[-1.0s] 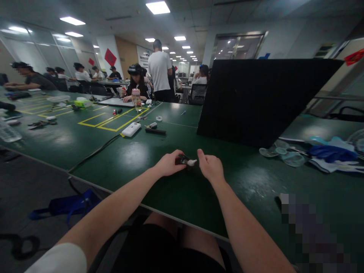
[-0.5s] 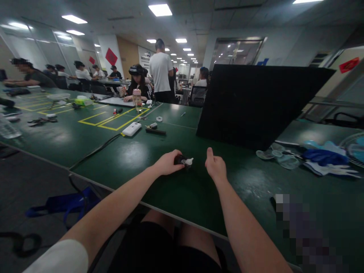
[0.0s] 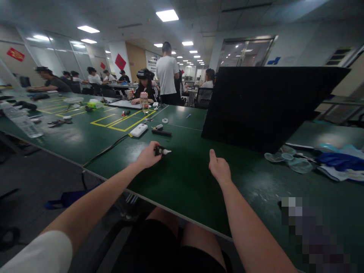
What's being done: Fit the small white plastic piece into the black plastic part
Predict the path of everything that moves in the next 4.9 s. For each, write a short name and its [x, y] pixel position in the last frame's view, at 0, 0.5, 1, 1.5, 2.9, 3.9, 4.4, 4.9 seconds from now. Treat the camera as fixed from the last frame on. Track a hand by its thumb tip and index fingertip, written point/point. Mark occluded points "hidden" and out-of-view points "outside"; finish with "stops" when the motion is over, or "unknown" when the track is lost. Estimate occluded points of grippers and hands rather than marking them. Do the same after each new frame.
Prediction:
black plastic part: [158, 151] [150, 145] [144, 141] [201, 159] [184, 159] stops
white pointed plastic piece: [166, 152] [144, 154] [146, 151] hidden hidden hidden hidden hidden
small white plastic disc: [161, 151] [150, 155] [139, 159] hidden [197, 161] [189, 165] stops
left hand: [163, 157]/[162, 147] [136, 154]/[145, 149] [145, 140]/[140, 136] [202, 163]/[200, 154] [182, 163]/[183, 154] [187, 168]/[187, 158] stops
right hand: [211, 151]/[210, 167] [206, 153]/[208, 169] [204, 154]/[207, 169] [206, 161]/[206, 164] [196, 161]/[196, 165] [190, 162]/[192, 161] [189, 163]/[189, 165] [189, 166]/[188, 168]

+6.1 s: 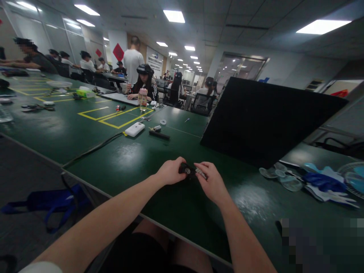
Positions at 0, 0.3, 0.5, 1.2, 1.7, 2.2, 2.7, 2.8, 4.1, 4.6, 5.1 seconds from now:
black plastic part: [184, 168] [183, 168] [184, 168] [184, 170] [183, 169] [167, 160] hidden hidden [185, 159] [185, 170] [187, 172]
white pointed plastic piece: [201, 174] [195, 172] [195, 172] [192, 174] [190, 173] [178, 164] [146, 156] [145, 156] hidden hidden [206, 173]
small white plastic disc: [188, 171] [187, 170] [188, 171] [187, 173] [179, 168] [171, 163] hidden hidden hidden [195, 172] [190, 173]
left hand: [185, 174]/[185, 164] [185, 175]/[185, 164] [185, 175]/[185, 164] [186, 177]/[187, 167] [186, 177]/[186, 167] [169, 167]/[170, 157] [139, 155]/[147, 152] [138, 153]/[145, 151] [187, 164]/[185, 156] [187, 176]/[189, 164] [188, 178]/[190, 167]
right hand: [198, 174]/[195, 164] [198, 174]/[195, 166] [200, 172]/[196, 167] [194, 171]/[193, 170] [192, 171]/[193, 175] [217, 163]/[207, 167] [211, 164]/[203, 171] [210, 165]/[202, 172] [197, 179]/[199, 177] [198, 173]/[195, 170] [198, 172]/[199, 165]

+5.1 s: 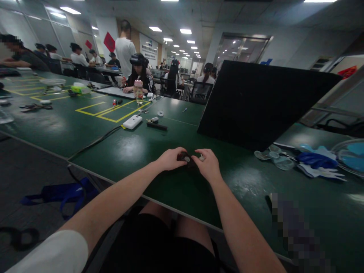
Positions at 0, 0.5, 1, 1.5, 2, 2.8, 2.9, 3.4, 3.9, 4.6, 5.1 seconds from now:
black plastic part: [184, 158] [178, 152] [180, 153] [181, 156] [180, 155] [162, 141] [160, 139] [151, 132] [193, 152] [181, 152] [186, 154]
white pointed plastic piece: [202, 158] [199, 161] [193, 156] [191, 159] [191, 157] [140, 143] [139, 143] hidden hidden [200, 172] [193, 166]
small white plastic disc: [187, 159] [181, 154] [184, 155] [185, 158] [185, 157] hidden hidden hidden hidden [195, 162] [191, 158]
left hand: [185, 163]/[187, 153] [180, 156]/[180, 147] [183, 159]/[184, 150] [184, 162]/[184, 152] [184, 161]/[183, 151] [134, 142]/[144, 139] [132, 143]/[141, 138] [153, 132]/[149, 128] [192, 145]/[191, 144] [184, 155]/[183, 146] [188, 160]/[190, 151]
right hand: [194, 157]/[195, 152] [197, 164]/[199, 161] [193, 159]/[192, 155] [194, 153]/[197, 166] [195, 157]/[200, 167] [196, 161]/[199, 167] [196, 161]/[199, 167] [196, 161]/[198, 166] [190, 165]/[192, 161] [196, 162]/[196, 162] [193, 158]/[191, 159]

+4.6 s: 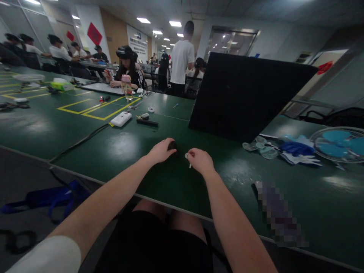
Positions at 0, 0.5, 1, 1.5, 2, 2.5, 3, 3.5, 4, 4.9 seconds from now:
white pointed plastic piece: [191, 165] [182, 160] [181, 166] [181, 166] [181, 166] [181, 166] [181, 166] [181, 166] [180, 160] [187, 149]
left hand: [175, 150]/[174, 140] [179, 154]/[180, 145] [181, 154]/[180, 145] [177, 150]/[177, 146] [179, 150]/[180, 146] [179, 149]/[182, 146] [180, 150]/[182, 149] [179, 150]/[181, 148] [173, 143]/[172, 142] [178, 147]/[179, 144]
right hand: [187, 156]/[187, 156] [183, 152]/[182, 153] [183, 153]/[183, 155] [180, 154]/[180, 156] [180, 154]/[179, 156] [180, 152]/[179, 154] [181, 151]/[179, 150] [181, 152]/[180, 152] [178, 165]/[183, 160] [188, 152]/[190, 150]

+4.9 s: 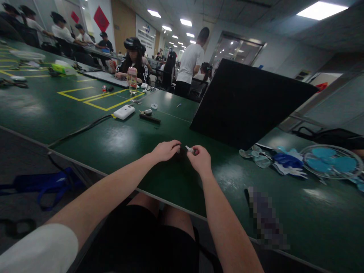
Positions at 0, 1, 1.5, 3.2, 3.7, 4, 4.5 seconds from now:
black plastic part: [178, 148] [177, 146] [176, 149] [143, 120] [187, 143] [172, 142] [175, 149]
left hand: [180, 146]/[181, 144] [179, 145]/[179, 145] [178, 154]/[179, 145] [145, 121]/[142, 115] [190, 142]/[188, 138] [176, 146]/[177, 137] [176, 154]/[179, 144]

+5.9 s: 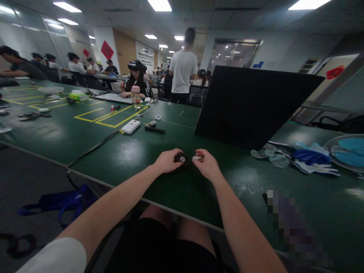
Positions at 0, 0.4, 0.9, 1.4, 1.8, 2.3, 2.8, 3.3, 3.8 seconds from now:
black plastic part: [179, 158] [177, 154] [176, 154] [178, 158] [178, 158] [175, 157] [129, 145] [114, 135] [165, 142]
white pointed plastic piece: [197, 158] [187, 153] [194, 150] [187, 158] [186, 161] [185, 159] [135, 148] [132, 150] hidden
small white plastic disc: [183, 159] [179, 155] [179, 156] [181, 160] [181, 160] [179, 159] [150, 154] [123, 149] hidden
left hand: [181, 164]/[183, 154] [178, 157]/[177, 149] [177, 159]/[179, 150] [181, 164]/[181, 155] [181, 164]/[182, 156] [178, 164]/[179, 154] [127, 150]/[134, 142] [116, 138]/[116, 130] [169, 142]/[166, 137]
right hand: [193, 160]/[194, 152] [196, 153]/[194, 147] [193, 153]/[191, 151] [189, 155]/[188, 157] [186, 160]/[188, 162] [203, 148]/[199, 161] [196, 151]/[196, 162] [194, 152]/[195, 163] [184, 163]/[189, 158]

